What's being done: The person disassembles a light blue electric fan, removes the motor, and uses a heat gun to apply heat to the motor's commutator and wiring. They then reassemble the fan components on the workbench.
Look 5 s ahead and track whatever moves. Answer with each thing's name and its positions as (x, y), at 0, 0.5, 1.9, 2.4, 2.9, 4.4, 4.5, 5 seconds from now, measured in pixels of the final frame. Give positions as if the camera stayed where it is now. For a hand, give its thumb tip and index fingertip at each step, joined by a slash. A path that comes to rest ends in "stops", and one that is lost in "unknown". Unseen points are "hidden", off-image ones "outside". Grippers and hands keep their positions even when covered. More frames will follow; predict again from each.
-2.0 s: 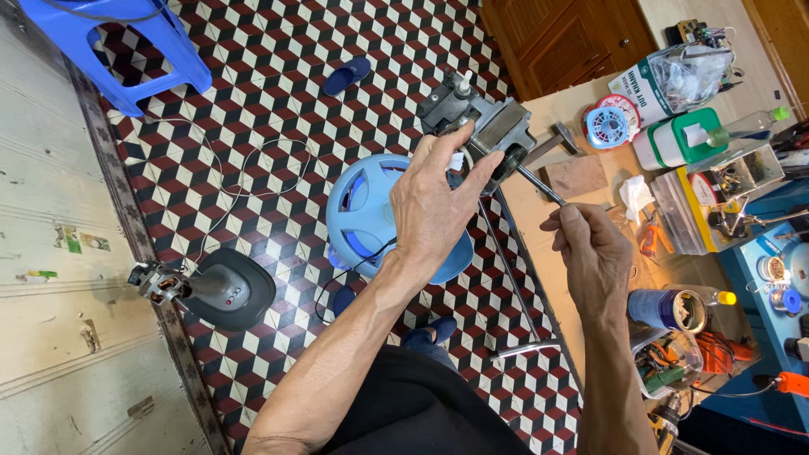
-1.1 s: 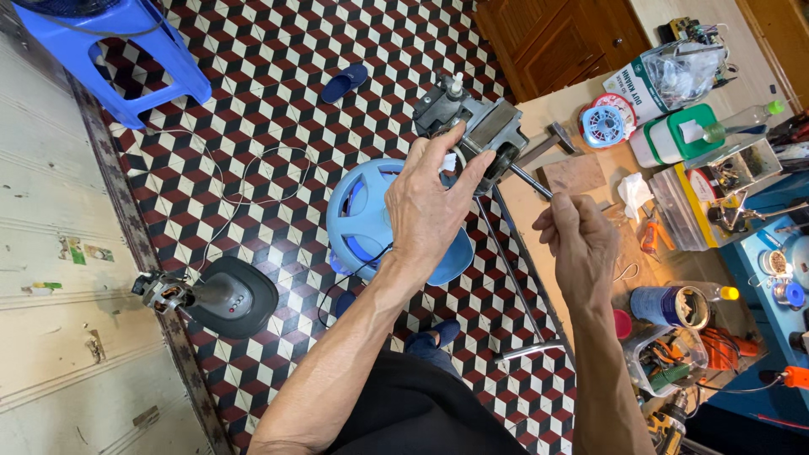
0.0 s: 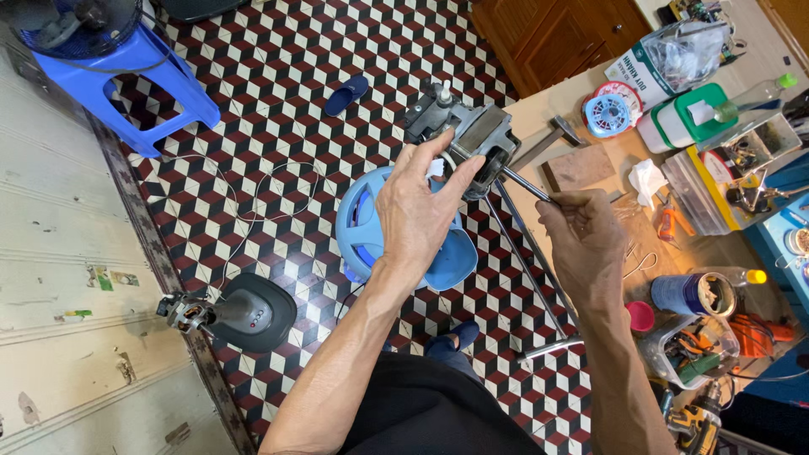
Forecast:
light blue electric fan: (423, 190) (432, 189) (440, 199) (447, 192) (433, 210) (436, 197) (435, 197) (426, 199)
small white tissue wad: (435, 168) (437, 175) (437, 178) (426, 181) (490, 285) (474, 294) (463, 282) (446, 273)
round brown rotary switch with wires: hidden hidden (500, 229) (500, 229) (500, 229) (444, 215) (439, 218) (426, 232)
left hand: (477, 167)/(450, 135) (479, 172)/(450, 140) (478, 175)/(454, 138) (464, 179)/(442, 144) (480, 286)/(489, 286) (437, 240)/(434, 234) (433, 244)/(431, 238) (416, 251)/(421, 245)
right hand: (544, 206)/(554, 202) (597, 191)/(542, 249) (555, 211)/(547, 219) (554, 215)/(533, 222) (496, 297)/(495, 269) (468, 261)/(460, 264) (456, 255)/(456, 249) (438, 245)/(430, 243)

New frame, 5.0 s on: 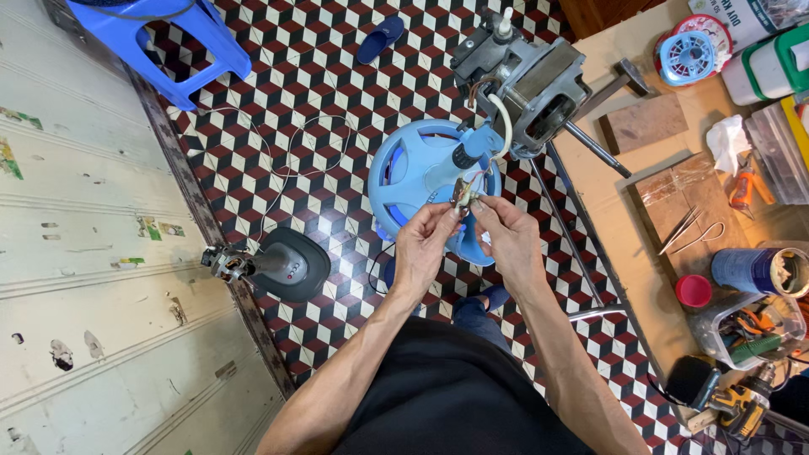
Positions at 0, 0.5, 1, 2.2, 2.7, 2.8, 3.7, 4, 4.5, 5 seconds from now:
light blue electric fan: (464, 155) (466, 161) (476, 157) (483, 145) (463, 155) (458, 153) (548, 41) (537, 47) (522, 38) (558, 23)
small white tissue wad: (485, 236) (511, 260) (542, 250) hidden (575, 321) (584, 314) hidden hidden hidden hidden
small brown wooden block: (643, 123) (643, 123) (643, 123) (643, 123) (643, 123) (643, 123) (643, 123) (631, 132) (659, 130) (700, 128)
round brown rotary switch with wires: (464, 193) (484, 210) (497, 205) (482, 158) (449, 171) (447, 170) outside outside hidden hidden
left hand: (453, 213)/(459, 207) (475, 234)/(473, 222) (485, 233)/(482, 224) (468, 161)/(478, 128) (476, 173)/(469, 142) (479, 166)/(461, 144) outside (543, 10)/outside (525, 4)/outside outside
right hand: (477, 206)/(468, 204) (505, 220)/(483, 210) (554, 207)/(517, 210) (573, 276)/(558, 273) (584, 293)/(569, 293) (593, 286)/(577, 286) (621, 169)/(615, 169) (576, 161)/(580, 140) (612, 157)/(605, 130) (541, 139)/(553, 150)

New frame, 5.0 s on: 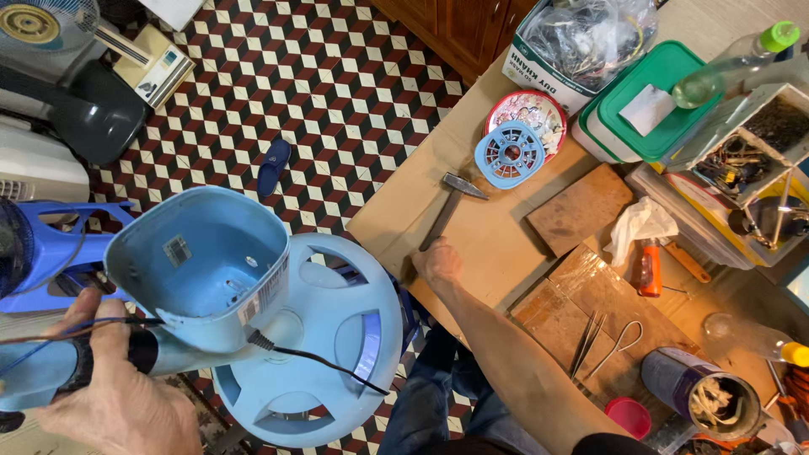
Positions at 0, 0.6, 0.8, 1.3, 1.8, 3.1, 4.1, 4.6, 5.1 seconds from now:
light blue electric fan: (145, 351) (312, 222) (355, 205) (397, 191) (379, 189) (374, 179) stops
small white tissue wad: hidden hidden hidden hidden hidden (559, 324) (549, 279) stops
hammer with wooden handle: (444, 217) (575, 304) (610, 322) (594, 325) (587, 288) (583, 283) (558, 286) stops
round brown rotary switch with wires: hidden (270, 171) (378, 148) (448, 163) (421, 163) (450, 192) stops
left hand: (104, 306)/(74, 309) (319, 181)/(302, 176) (384, 165)/(365, 162) (431, 160)/(405, 160) (399, 171)/(390, 170) (589, 327)/(596, 316) (604, 292)/(602, 271) (594, 309)/(580, 278) (593, 336)/(587, 309)
right hand: (410, 250)/(436, 249) (567, 350)/(580, 343) (589, 368)/(607, 365) (585, 376)/(600, 372) (574, 330)/(593, 330) (612, 341)/(597, 321) outside outside outside

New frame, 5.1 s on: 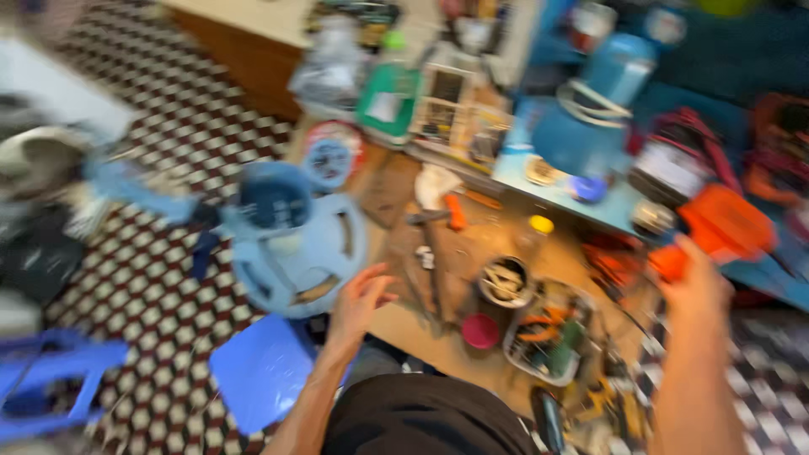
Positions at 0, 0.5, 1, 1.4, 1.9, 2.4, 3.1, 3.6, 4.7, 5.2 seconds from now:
orange soldering gun: (720, 227) (624, 252) (494, 284) (351, 320) (348, 303) (332, 300) (331, 297) (326, 296) (328, 299) (332, 300)
round brown rotary switch with wires: (158, 195) (158, 195) (118, 195) (138, 238) (120, 270) (138, 248) (128, 252) (134, 249) (138, 247) (142, 255)
left hand: (384, 277)/(388, 262) (217, 255)/(210, 243) (158, 223)/(131, 193) (166, 252)/(157, 226) (157, 286)/(127, 270) (164, 275)/(165, 246) (135, 261)/(159, 257) (140, 255)/(160, 256) (135, 252)/(158, 245) (138, 260)/(165, 245)
right hand: (625, 217)/(627, 222) (573, 199)/(582, 199) (469, 261)/(490, 240) (297, 327)/(318, 299) (284, 326)/(299, 303) (269, 325)/(268, 282) (275, 317)/(278, 279) (267, 314)/(272, 284) (267, 323)/(280, 322) (271, 322)/(279, 308)

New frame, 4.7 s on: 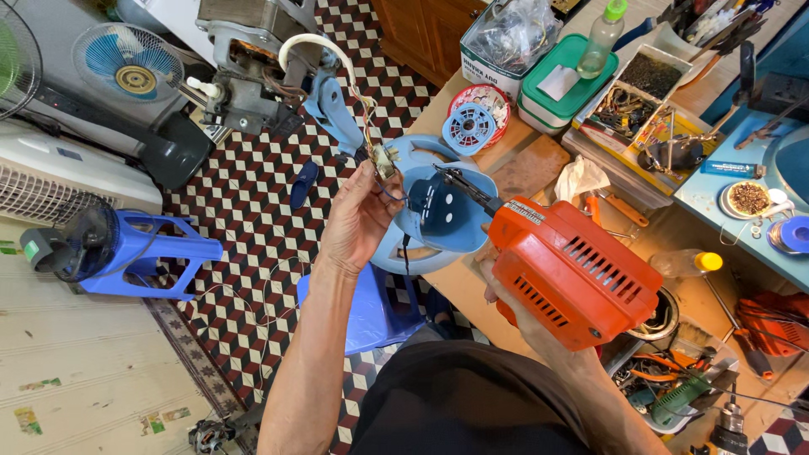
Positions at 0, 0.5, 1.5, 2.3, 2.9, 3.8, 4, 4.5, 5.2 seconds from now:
orange soldering gun: (569, 273) (571, 274) (568, 276) (551, 266) (544, 258) (537, 259) (536, 259) (567, 271) (698, 426)
round brown rotary switch with wires: (383, 162) (383, 170) (402, 158) (403, 159) (403, 161) (402, 162) (401, 162) (409, 154) (418, 140)
left hand: (366, 165)/(383, 165) (365, 173)/(388, 167) (386, 175)/(392, 175) (384, 176)/(392, 178) (383, 179)/(390, 180) (381, 179)/(389, 179) (381, 178)/(389, 181) (387, 177)/(395, 174) (454, 180)/(454, 167)
right hand: (486, 274)/(492, 277) (487, 275)/(492, 263) (483, 278)/(493, 261) (468, 265)/(478, 243) (465, 263)/(475, 237) (461, 263)/(472, 234) (461, 263)/(475, 236) (483, 265)/(492, 243) (658, 437)/outside

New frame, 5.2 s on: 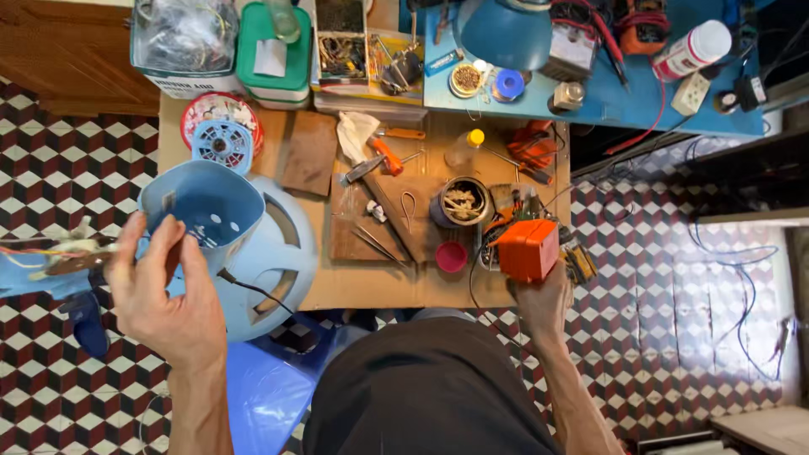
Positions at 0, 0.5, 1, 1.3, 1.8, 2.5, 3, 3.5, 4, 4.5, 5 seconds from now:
orange soldering gun: (528, 249) (541, 240) (539, 239) (535, 231) (526, 232) stops
left hand: (188, 234)/(173, 223) (167, 233)/(165, 220) (195, 213)/(189, 211) (198, 216)/(193, 215) (219, 202)/(219, 200) (239, 204)/(233, 194) (228, 210)/(221, 200) (229, 217)/(218, 206) (225, 221)/(213, 210) (213, 259)/(186, 250) (223, 236)/(192, 217)
right hand: (514, 278)/(538, 271) (541, 263)/(568, 247) (532, 262)/(561, 250) (536, 239)/(556, 226) (464, 212)/(464, 206) (384, 207)/(383, 190) (247, 209)/(242, 190) (274, 171)/(260, 151) (249, 210)/(231, 178) (240, 217)/(220, 176) (237, 219)/(215, 178)

